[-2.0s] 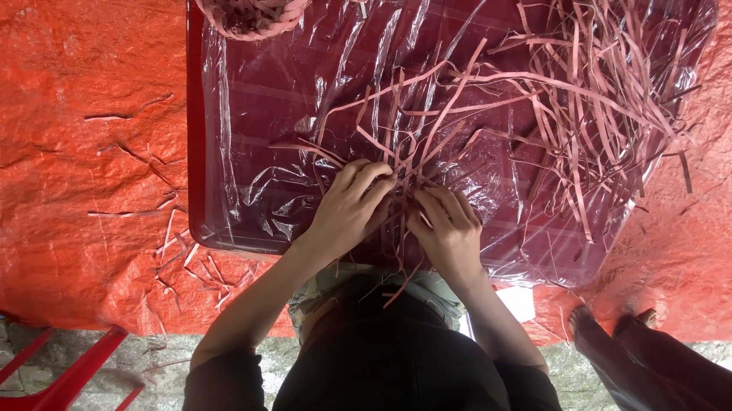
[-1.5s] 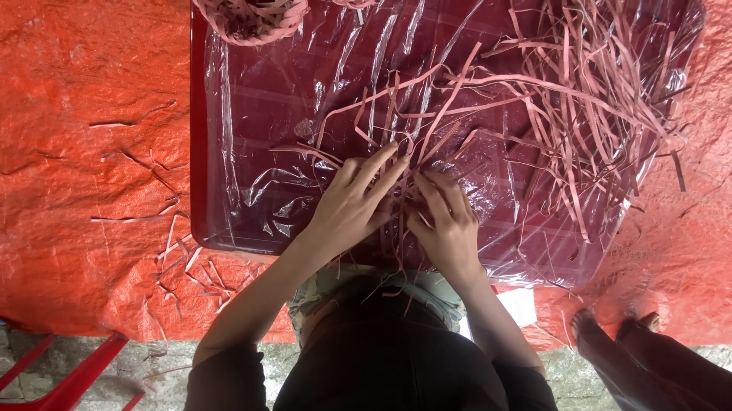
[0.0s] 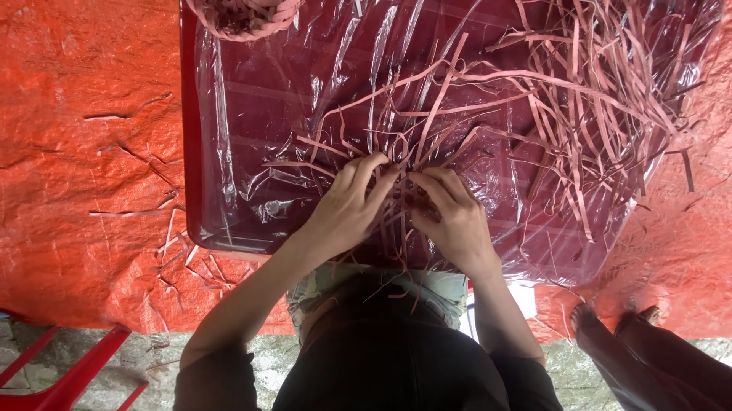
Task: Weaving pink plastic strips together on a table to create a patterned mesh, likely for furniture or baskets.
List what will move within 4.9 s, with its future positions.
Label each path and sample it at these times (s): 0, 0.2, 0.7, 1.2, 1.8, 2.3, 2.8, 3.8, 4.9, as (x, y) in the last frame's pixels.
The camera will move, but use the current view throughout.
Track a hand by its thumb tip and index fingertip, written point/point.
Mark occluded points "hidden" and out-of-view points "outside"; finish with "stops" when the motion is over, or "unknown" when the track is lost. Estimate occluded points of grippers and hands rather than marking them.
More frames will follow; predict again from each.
pink woven hexagonal mesh: (398, 196) (398, 202) (401, 204) (476, 270) (441, 235) (445, 219) (415, 169) (419, 181) (417, 179)
left hand: (380, 195)/(396, 171) (374, 203)/(400, 172) (360, 199)/(399, 170) (400, 275)/(430, 284) (412, 215)/(406, 165) (386, 229)/(323, 175) (368, 220)/(327, 174) (410, 157)/(406, 114) (415, 160)/(411, 152)
right hand: (420, 209)/(411, 178) (419, 217)/(412, 189) (420, 232)/(431, 235) (512, 302)/(543, 289) (485, 199)/(488, 185) (496, 241)/(525, 209) (462, 171)/(461, 165) (458, 178)/(453, 174) (612, 99)/(619, 91)

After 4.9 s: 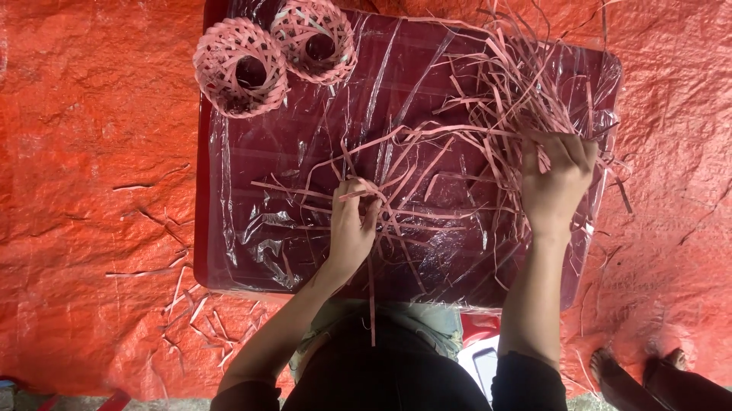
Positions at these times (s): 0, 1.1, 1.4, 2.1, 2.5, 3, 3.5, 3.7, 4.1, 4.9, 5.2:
pink woven hexagonal mesh: (382, 215) (376, 217) (367, 221) (374, 218) stops
single pink plastic strip: (538, 139) (467, 200) (382, 164) (360, 182) (362, 189) (368, 197) (371, 202) (371, 203) hidden hidden hidden
left hand: (380, 200)/(375, 193) (377, 213)/(379, 209) (363, 204)/(372, 214) (368, 220)/(376, 217) (373, 216)/(382, 209) (342, 212)/(339, 175) (377, 234)/(361, 197) (376, 231)/(362, 197) (377, 229)/(364, 195) (378, 231)/(358, 196) (377, 231)/(360, 201)
right hand: (530, 143)/(530, 137) (491, 203)/(483, 194) (426, 213)/(413, 201) (409, 197)/(403, 191) (405, 207)/(402, 195) (410, 211)/(399, 203) (408, 213)/(395, 206) (407, 213)/(395, 207) (395, 213)/(392, 200) (395, 206)/(389, 204) (398, 206)/(392, 204)

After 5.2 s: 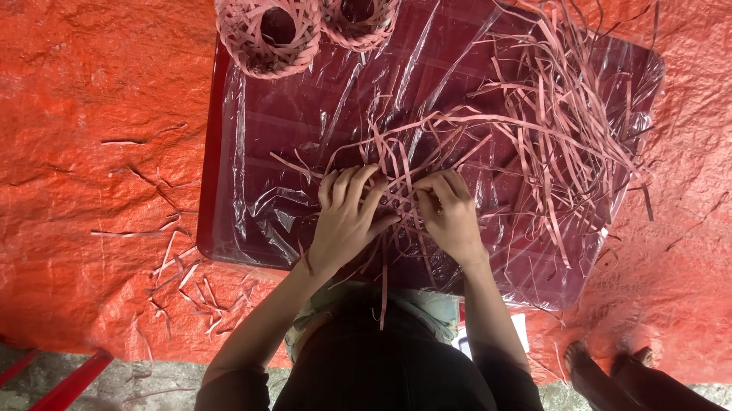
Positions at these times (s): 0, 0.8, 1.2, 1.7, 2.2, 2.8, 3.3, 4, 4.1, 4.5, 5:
left hand: (399, 216)/(385, 183) (392, 194)/(408, 167) (388, 203)/(400, 178) (389, 191)/(386, 187) (394, 185)/(382, 189) (386, 188)/(383, 191) (400, 201)/(398, 203) (373, 178)/(379, 150) (376, 176)/(380, 145) (394, 185)/(385, 177) (376, 190)/(398, 172)
right hand: (422, 191)/(416, 188) (418, 188)/(411, 181) (426, 192)/(420, 192) (403, 197)/(401, 164) (404, 190)/(407, 178) (419, 181)/(405, 170) (416, 180)/(401, 183) (409, 194)/(402, 182) (412, 191)/(405, 182) (409, 179)/(405, 177) (400, 181)/(404, 171)

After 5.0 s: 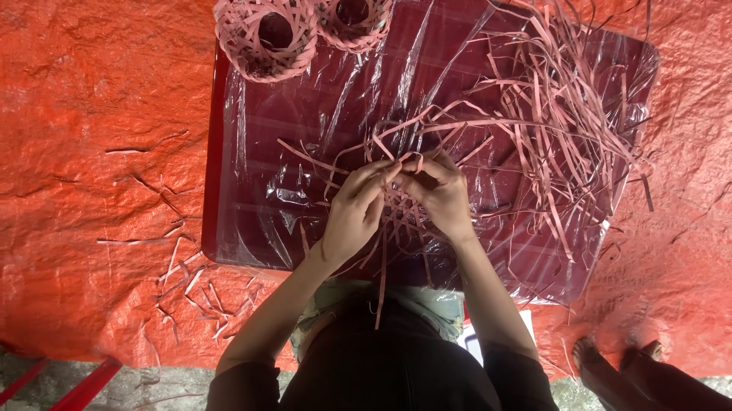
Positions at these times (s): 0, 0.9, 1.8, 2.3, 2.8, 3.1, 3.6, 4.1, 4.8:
pink woven hexagonal mesh: (399, 203) (403, 194) (406, 193) (409, 192) (407, 202) stops
left hand: (376, 186)/(398, 168) (378, 191)/(364, 151) (408, 202)/(401, 170) (400, 179)/(398, 174) (383, 185)/(394, 176) (388, 178)/(401, 167) (391, 186)/(397, 182) (393, 184)/(401, 189) (404, 182)/(404, 176)
right hand: (400, 177)/(404, 168) (425, 179)/(435, 151) (417, 191)/(421, 174) (420, 192)/(420, 178) (401, 180)/(404, 146) (407, 189)/(410, 179) (413, 193)/(417, 190) (405, 166)/(410, 159) (436, 189)/(435, 195)

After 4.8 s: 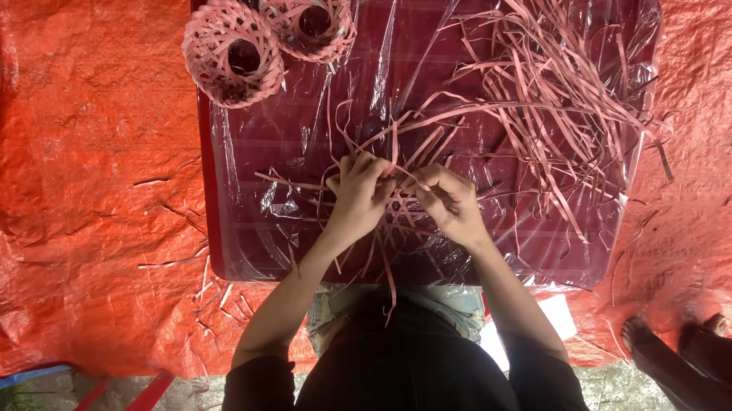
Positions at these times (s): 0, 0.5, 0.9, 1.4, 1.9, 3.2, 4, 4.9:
left hand: (393, 183)/(391, 177) (390, 192)/(398, 199) (386, 178)/(386, 148) (390, 211)/(387, 180) (390, 204)/(388, 179) (382, 205)/(386, 181) (369, 207)/(378, 175) (379, 210)/(373, 180)
right hand: (418, 188)/(418, 195) (410, 166)/(411, 165) (408, 186)/(411, 174) (404, 196)/(404, 176) (407, 197)/(403, 179) (397, 171)/(407, 164) (404, 187)/(414, 169) (404, 219)/(400, 177)

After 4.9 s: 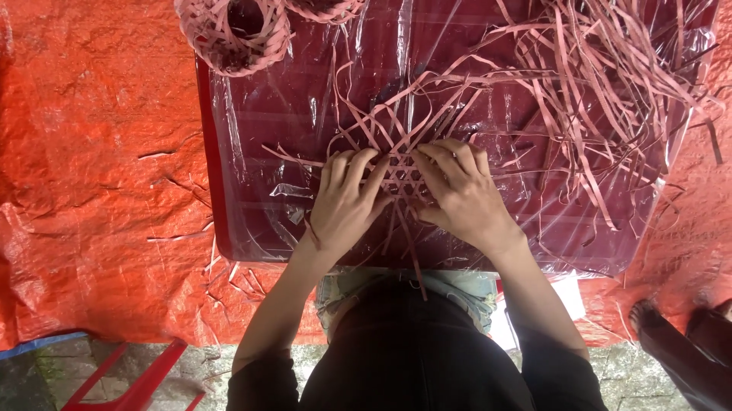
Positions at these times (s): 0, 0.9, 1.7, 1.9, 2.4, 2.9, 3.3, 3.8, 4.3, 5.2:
left hand: (392, 193)/(387, 160) (374, 175)/(382, 165) (386, 185)/(383, 164) (381, 173)/(383, 166) (373, 178)/(380, 163) (395, 197)/(387, 163) (397, 209)/(384, 166) (402, 202)/(384, 163) (400, 200)/(388, 145) (401, 200)/(385, 151)
right hand: (419, 203)/(417, 158) (422, 189)/(415, 160) (413, 190)/(416, 161) (409, 183)/(414, 161) (409, 170)/(414, 157) (415, 204)/(415, 163) (418, 200)/(417, 167) (420, 196)/(417, 170) stops

